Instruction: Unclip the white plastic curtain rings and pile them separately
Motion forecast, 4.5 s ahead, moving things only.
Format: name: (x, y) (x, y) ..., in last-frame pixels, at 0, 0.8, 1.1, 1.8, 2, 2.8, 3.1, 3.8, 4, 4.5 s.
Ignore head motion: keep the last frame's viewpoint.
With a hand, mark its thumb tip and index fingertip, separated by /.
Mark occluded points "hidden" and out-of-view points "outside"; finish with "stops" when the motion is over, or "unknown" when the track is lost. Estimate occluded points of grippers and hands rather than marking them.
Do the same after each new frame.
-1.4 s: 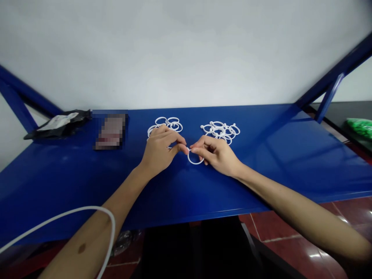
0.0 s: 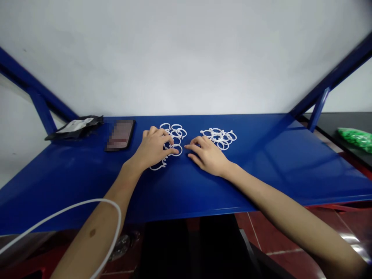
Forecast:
white plastic curtain ring: (176, 150) (182, 154) (190, 145) (192, 156) (194, 156) hidden hidden hidden hidden hidden
white plastic curtain ring: hidden hidden hidden hidden hidden hidden (195, 143) (194, 146) (195, 149) (194, 153)
left hand: (178, 151)/(173, 145) (172, 139)/(172, 140) (182, 141)/(185, 138) (186, 145)/(186, 146) (187, 145)/(187, 145) (185, 144)/(188, 142) (188, 143)/(193, 142) (186, 149)/(193, 140) (187, 148)/(193, 143) (189, 145)/(190, 146)
right hand: (189, 154)/(184, 148) (184, 157)/(185, 158) (197, 139)/(194, 141) (194, 150)/(190, 152) (194, 150)/(190, 152) (201, 139)/(197, 133) (197, 143)/(193, 141) (199, 148)/(195, 142) (199, 147)/(194, 144) (194, 148)/(194, 150)

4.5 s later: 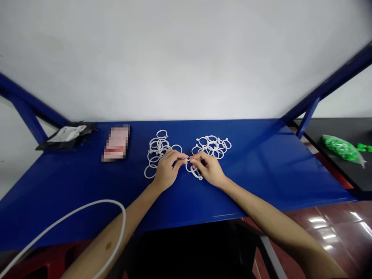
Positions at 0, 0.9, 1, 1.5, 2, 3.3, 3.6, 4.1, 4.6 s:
white plastic curtain ring: (197, 172) (195, 162) (195, 161) (190, 167) (202, 153) hidden hidden hidden hidden
white plastic curtain ring: hidden hidden hidden hidden (175, 162) (190, 168) (191, 168) hidden hidden
white plastic curtain ring: hidden hidden hidden hidden hidden hidden hidden (181, 153) (193, 160)
left hand: (186, 158)/(187, 159) (173, 149)/(175, 148) (173, 150)/(176, 149) (185, 156)/(185, 157) (184, 161)/(180, 160) (184, 157)/(182, 151) (183, 157)/(184, 154) (179, 157)/(179, 158) (185, 158)/(186, 150)
right hand: (191, 161)/(191, 162) (195, 156)/(196, 155) (195, 155)/(196, 154) (191, 163)/(192, 163) (202, 148)/(199, 147) (190, 164)/(190, 165) (190, 165)/(190, 168) (208, 142)/(207, 134) (196, 155)/(192, 151)

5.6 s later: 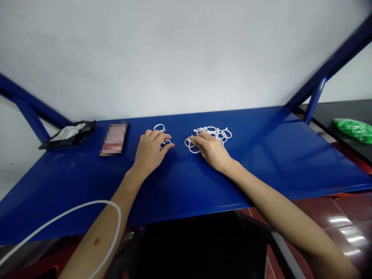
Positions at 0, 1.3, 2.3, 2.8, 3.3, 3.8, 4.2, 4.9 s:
white plastic curtain ring: hidden (190, 152) (192, 158) (189, 156) (189, 159) (202, 140) hidden hidden
left hand: (173, 142)/(171, 139) (186, 148)/(181, 148) (186, 149)/(181, 154) (184, 148)/(185, 148) (183, 148)/(184, 154) (151, 136)/(160, 133) (157, 137)/(158, 139) (181, 147)/(181, 144)
right hand: (194, 142)/(188, 139) (190, 144)/(188, 142) (188, 151)/(187, 152) (188, 149)/(189, 153) (188, 153)/(189, 157) (202, 133)/(199, 132) (201, 134)/(198, 126) (188, 148)/(185, 146)

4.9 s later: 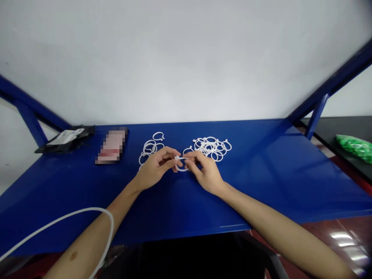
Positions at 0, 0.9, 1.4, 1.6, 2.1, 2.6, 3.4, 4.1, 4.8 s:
white plastic curtain ring: (183, 164) (200, 152) hidden hidden hidden hidden hidden hidden hidden
white plastic curtain ring: hidden hidden (171, 152) (176, 155) (181, 169) (184, 164) hidden hidden hidden
white plastic curtain ring: hidden hidden hidden hidden hidden hidden (169, 156) (183, 165) (183, 161)
left hand: (179, 160)/(180, 156) (160, 149)/(162, 147) (169, 153)/(171, 153) (172, 155)/(174, 156) (180, 162)/(180, 158) (175, 156)/(174, 155) (168, 156)/(169, 157) (170, 158)/(171, 160) (179, 163)/(178, 162)
right hand: (186, 161)/(183, 159) (200, 147)/(195, 145) (195, 153)/(190, 146) (185, 165)/(182, 152) (184, 166)/(181, 164) (187, 161)/(183, 162) (187, 161)/(183, 154) stops

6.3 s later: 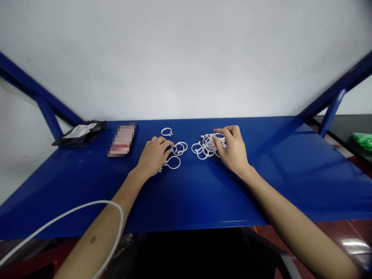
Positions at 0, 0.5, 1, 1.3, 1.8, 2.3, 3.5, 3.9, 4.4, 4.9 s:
white plastic curtain ring: (178, 150) (191, 154) (192, 164) (193, 161) (206, 145) hidden hidden hidden hidden hidden
white plastic curtain ring: (181, 147) (181, 147) (181, 147) (181, 147) (180, 147) (195, 156) (206, 151) hidden hidden hidden
white plastic curtain ring: (174, 163) (174, 163) (174, 163) (174, 163) (174, 163) (174, 163) (174, 163) (178, 157) (185, 165) (193, 158)
left hand: (171, 149)/(174, 145) (184, 153)/(186, 150) (186, 154)/(187, 152) (182, 150)/(182, 148) (177, 151)/(177, 150) (188, 154)/(189, 149) (170, 154)/(168, 152) (176, 151)/(175, 153) (188, 158)/(187, 161) (190, 157)/(188, 153)
right hand: (214, 137)/(214, 130) (196, 154)/(191, 143) (195, 161)/(191, 159) (196, 158)/(192, 158) (203, 147)/(199, 141) (198, 153)/(192, 148) (205, 145)/(203, 145) (205, 146)/(203, 140) (190, 169)/(181, 159) (195, 155)/(191, 152)

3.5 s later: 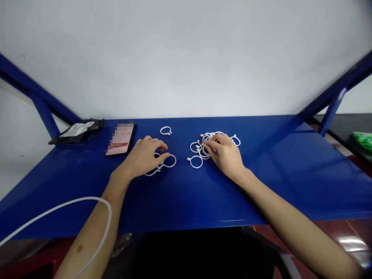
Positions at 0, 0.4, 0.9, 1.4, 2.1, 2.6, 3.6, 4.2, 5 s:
white plastic curtain ring: (170, 161) (177, 157) (183, 165) (192, 158) (190, 166) (202, 149) hidden hidden hidden
white plastic curtain ring: hidden hidden hidden hidden hidden (154, 158) (190, 160) (192, 161) hidden
white plastic curtain ring: hidden hidden hidden hidden hidden (150, 170) hidden hidden (180, 147)
left hand: (169, 154)/(167, 152) (175, 150)/(173, 152) (187, 157)/(186, 161) (189, 156)/(187, 152) (187, 156)/(182, 153) (156, 156)/(164, 152) (187, 150)/(182, 153) (185, 151)/(182, 152) (181, 147)/(182, 144)
right hand: (204, 144)/(202, 144) (204, 145)/(202, 139) (189, 168)/(180, 158) (194, 154)/(190, 151) (191, 162)/(187, 164) (202, 146)/(197, 141) (195, 154)/(190, 152) (194, 158)/(188, 158) (191, 159)/(189, 149)

